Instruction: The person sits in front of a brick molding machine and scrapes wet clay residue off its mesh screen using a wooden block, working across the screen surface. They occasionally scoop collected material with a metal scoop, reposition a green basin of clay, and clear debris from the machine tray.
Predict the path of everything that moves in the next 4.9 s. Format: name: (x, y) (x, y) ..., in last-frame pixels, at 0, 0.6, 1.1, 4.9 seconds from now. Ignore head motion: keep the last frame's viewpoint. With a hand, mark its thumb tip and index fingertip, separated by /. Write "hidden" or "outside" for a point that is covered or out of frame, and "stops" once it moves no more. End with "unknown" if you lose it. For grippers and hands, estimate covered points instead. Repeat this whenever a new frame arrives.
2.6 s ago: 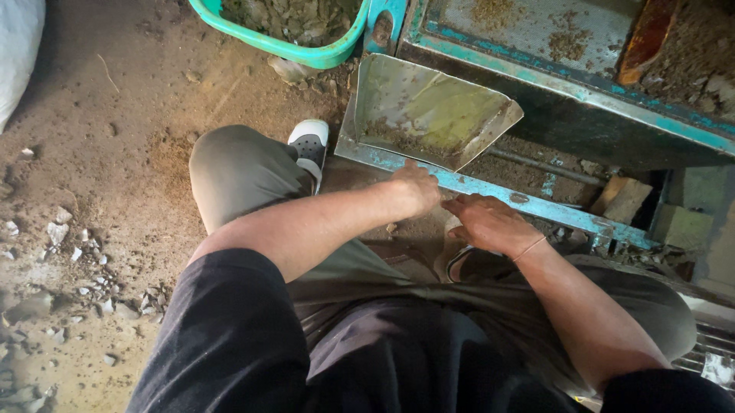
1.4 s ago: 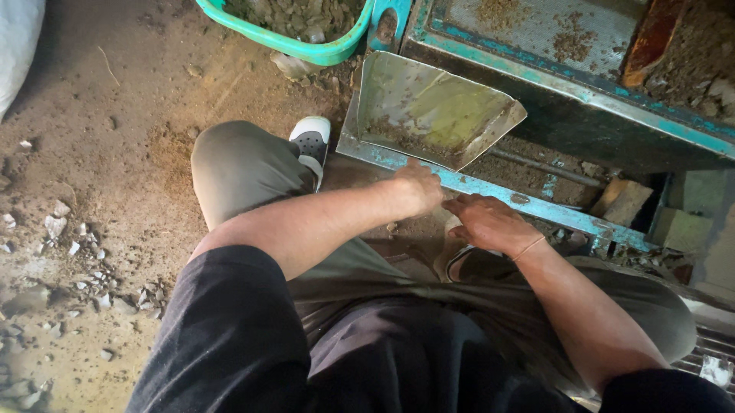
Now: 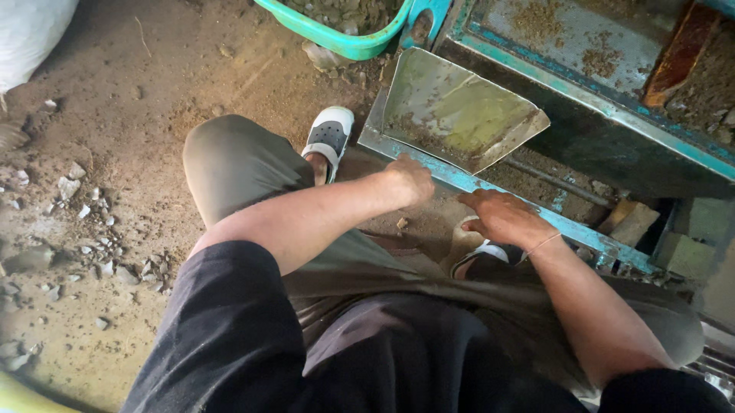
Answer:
left hand: (412, 198)/(416, 196) (412, 199)/(413, 196) (418, 204)/(419, 202) (468, 216)/(475, 209)

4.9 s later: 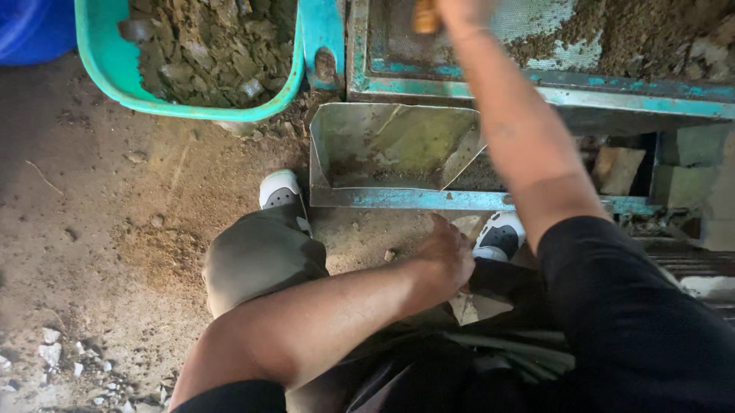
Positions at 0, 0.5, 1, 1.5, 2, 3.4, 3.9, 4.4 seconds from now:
left hand: (446, 275)/(451, 258) (448, 282)/(448, 261) (436, 281)/(437, 262) (421, 274)/(421, 259) (398, 259)/(399, 252) (360, 230)/(382, 213) (367, 203)/(387, 186) (363, 197)/(387, 178)

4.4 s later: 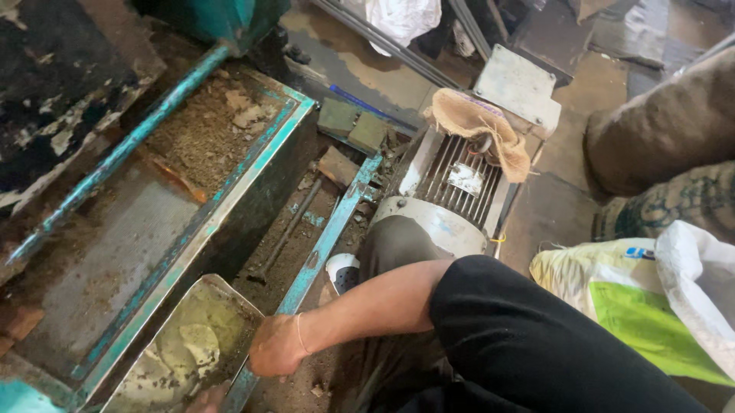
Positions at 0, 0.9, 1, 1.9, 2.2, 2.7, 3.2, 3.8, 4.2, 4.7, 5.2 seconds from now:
left hand: (228, 404)/(228, 367) outside/(225, 383) outside/(223, 384) outside/(219, 384) outside/(220, 387) (226, 398)/(229, 391) (228, 400)/(231, 387) (226, 404)/(230, 392) (226, 406)/(228, 391) stops
right hand: (287, 383)/(275, 365) (293, 377)/(277, 356) (292, 378)/(277, 355) (290, 380)/(274, 359) (292, 380)/(277, 357) (294, 369)/(264, 357) (280, 379)/(259, 361) (285, 373)/(265, 356) stops

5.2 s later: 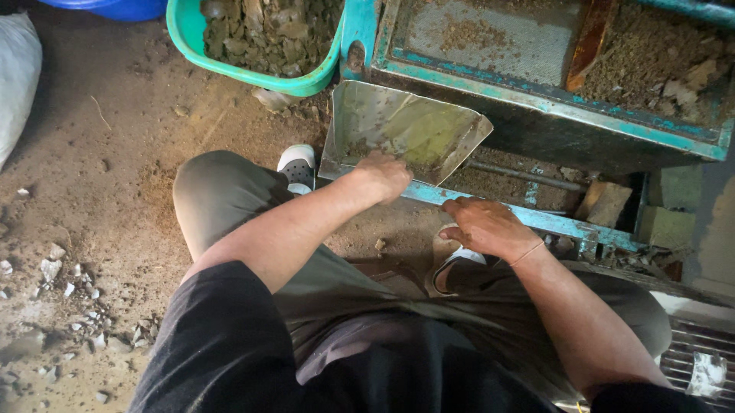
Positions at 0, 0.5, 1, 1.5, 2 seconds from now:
left hand: (387, 190)/(397, 185) (387, 190)/(397, 185) (389, 192)/(398, 188) (400, 246)/(402, 244) (386, 273)/(394, 270)
right hand: (442, 236)/(447, 213) (442, 236)/(447, 212) (444, 234)/(448, 210) (482, 180)/(493, 168) (461, 153)/(461, 152)

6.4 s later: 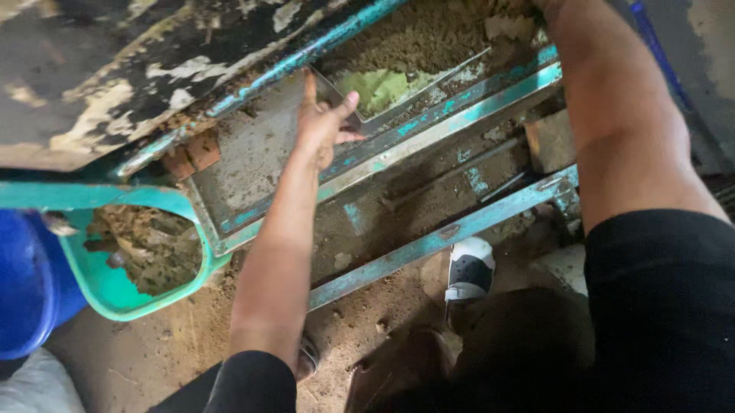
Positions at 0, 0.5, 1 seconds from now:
metal scoop: (413, 75) (420, 52) (388, 72)
left hand: (355, 97)/(308, 74) (370, 66)/(357, 63) (386, 125)/(317, 109)

